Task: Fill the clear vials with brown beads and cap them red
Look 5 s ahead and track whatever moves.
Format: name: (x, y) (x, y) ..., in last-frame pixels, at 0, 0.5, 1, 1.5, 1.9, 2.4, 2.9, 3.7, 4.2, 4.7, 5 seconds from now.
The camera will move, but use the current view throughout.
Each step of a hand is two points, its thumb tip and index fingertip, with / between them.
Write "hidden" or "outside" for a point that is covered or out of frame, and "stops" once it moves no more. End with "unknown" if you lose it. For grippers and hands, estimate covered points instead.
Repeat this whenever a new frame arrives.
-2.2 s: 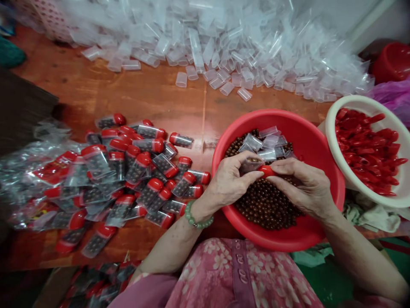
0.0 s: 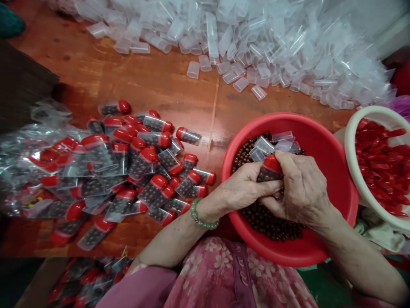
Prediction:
clear vial of brown beads: (268, 174) (268, 176) (268, 172) (262, 172) (176, 159) (207, 161) stops
red cap: (273, 163) (274, 167) (270, 161) (264, 160) (181, 155) (213, 154) stops
clear plastic vial: (278, 161) (278, 161) (278, 161) (278, 161) (278, 161) (278, 161) (278, 164) (273, 191) (271, 189) (262, 192) (256, 193)
left hand: (302, 190)/(281, 193) (304, 190)/(280, 193) (300, 183)/(282, 188) (289, 180)/(279, 173) (190, 158)/(180, 138) (248, 168)/(254, 159) (272, 172)/(271, 152) (277, 194)/(275, 188) (270, 157)/(269, 152) (267, 147)/(268, 147) (260, 145)/(268, 146)
right hand: (262, 185)/(272, 152) (259, 187)/(269, 156) (262, 183)/(269, 150) (257, 186)/(265, 149) (303, 160)/(298, 149) (285, 151)/(273, 150) (282, 156)/(275, 155) (284, 200)/(259, 194) (274, 193)/(266, 186) (261, 190)/(254, 192) (253, 202)/(244, 191)

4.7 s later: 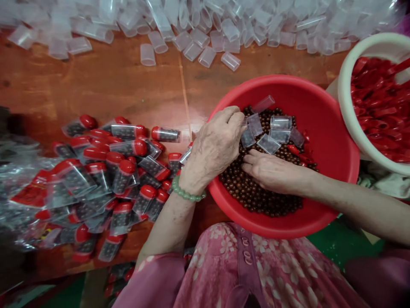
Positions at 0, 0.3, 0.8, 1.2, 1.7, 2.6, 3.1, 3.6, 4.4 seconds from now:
clear plastic vial: (256, 173) (250, 176) (251, 167) (262, 157) (256, 152) (267, 150) (258, 157) (258, 156) (253, 156)
left hand: (244, 126)/(248, 125) (236, 125)/(246, 124) (228, 136)/(228, 146) (265, 169)/(264, 133) (262, 162)/(263, 152) (272, 163)/(270, 153) (266, 167)/(267, 160) (264, 166)/(265, 159) (272, 169)/(267, 158)
right hand: (254, 172)/(248, 175) (246, 187)/(236, 178) (253, 179)/(238, 164) (267, 176)/(245, 151) (279, 166)/(271, 137) (275, 165)/(265, 146) (271, 166)/(266, 156) (265, 169)/(278, 163) (309, 132)/(307, 130)

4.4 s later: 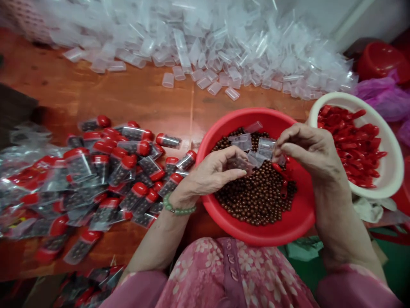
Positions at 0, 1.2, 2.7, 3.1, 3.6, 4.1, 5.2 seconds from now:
clear plastic vial: (239, 163) (235, 154) (239, 158) (240, 158) (238, 157) (240, 161) (238, 158)
red cap: hidden (271, 141) (264, 140) (251, 148) (247, 148) stops
left hand: (251, 174)/(250, 166) (247, 159)/(242, 157) (248, 163)/(248, 159) (246, 163)/(244, 164) (244, 160)/(244, 160) (247, 162)/(242, 165) (245, 159)/(242, 162)
right hand: (278, 148)/(279, 148) (266, 141)/(269, 132) (259, 143)/(254, 130) (246, 151)/(235, 136) (232, 171)/(230, 130) (229, 171)/(227, 135) (228, 176)/(230, 133)

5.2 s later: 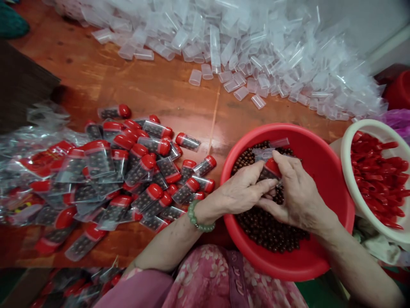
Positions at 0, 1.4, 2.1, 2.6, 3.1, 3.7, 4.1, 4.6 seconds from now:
clear plastic vial: (267, 176) (272, 180) (171, 161) (188, 174) stops
red cap: (273, 167) (277, 169) (180, 161) (199, 169) stops
clear plastic vial: hidden hidden (279, 177) (276, 186) (285, 195) (275, 204) (271, 206) (265, 209)
left hand: (281, 182)/(275, 184) (304, 199)/(281, 191) (185, 160)/(188, 143) (253, 176)/(259, 167) (253, 176)/(256, 171) stops
right hand: (256, 196)/(271, 152) (259, 193)/(279, 159) (292, 184)/(285, 178) (272, 190)/(273, 183) (283, 188)/(276, 187) (288, 204)/(268, 195) (283, 209)/(273, 204) (261, 218)/(255, 209)

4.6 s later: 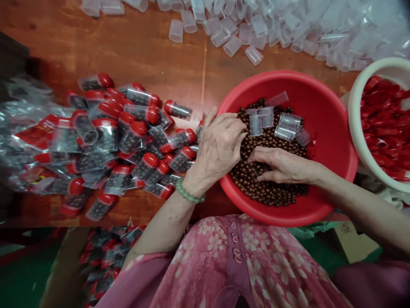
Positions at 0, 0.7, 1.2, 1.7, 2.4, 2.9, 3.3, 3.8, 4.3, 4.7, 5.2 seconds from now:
clear plastic vial: (259, 169) (266, 157) (279, 153) (279, 153) (277, 154) (282, 162) (280, 150) (272, 145) (262, 141) (258, 140) (252, 131)
red cap: hidden hidden hidden hidden hidden (304, 169) (300, 170) (296, 170) (285, 146) (273, 149) (292, 141)
left hand: (244, 132)/(247, 132) (244, 132)/(246, 132) (277, 170)/(281, 127) (278, 163)/(282, 147) (286, 161)/(281, 155) (283, 172)/(289, 165) (289, 161)/(287, 154) (287, 162)/(283, 142) (282, 154)/(272, 138) (277, 150)/(268, 141) (274, 136)/(264, 133)
right hand: (256, 178)/(250, 170) (266, 172)/(253, 151) (280, 172)/(259, 148) (274, 169)/(266, 146) (285, 165)/(292, 155) (318, 164)/(305, 165) (309, 172)/(293, 169) (292, 175)/(292, 173) (289, 150)/(282, 168) (273, 152)/(262, 165) (287, 149)/(296, 119)

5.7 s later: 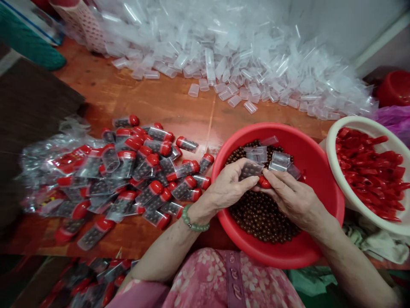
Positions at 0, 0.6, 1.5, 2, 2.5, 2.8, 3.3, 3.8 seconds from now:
clear plastic vial: (252, 169) (253, 173) (254, 170) (243, 172) (252, 178) (258, 183) (253, 182) (248, 202)
red cap: (265, 181) (272, 153) (257, 158) (245, 160) (255, 166) (261, 171) (254, 170) (239, 187)
left hand: (268, 180)/(262, 173) (265, 193)/(268, 168) (266, 180)/(266, 177) (258, 178)/(255, 176) (260, 174)/(258, 164) (270, 185)/(271, 178) (270, 186)/(273, 174) (263, 196)/(263, 187)
right hand: (268, 190)/(259, 169) (274, 154)/(271, 148) (259, 160)/(253, 155) (249, 167)/(243, 163) (246, 179)/(247, 153) (251, 189)/(256, 162) (244, 190)/(250, 156) (239, 211)/(237, 179)

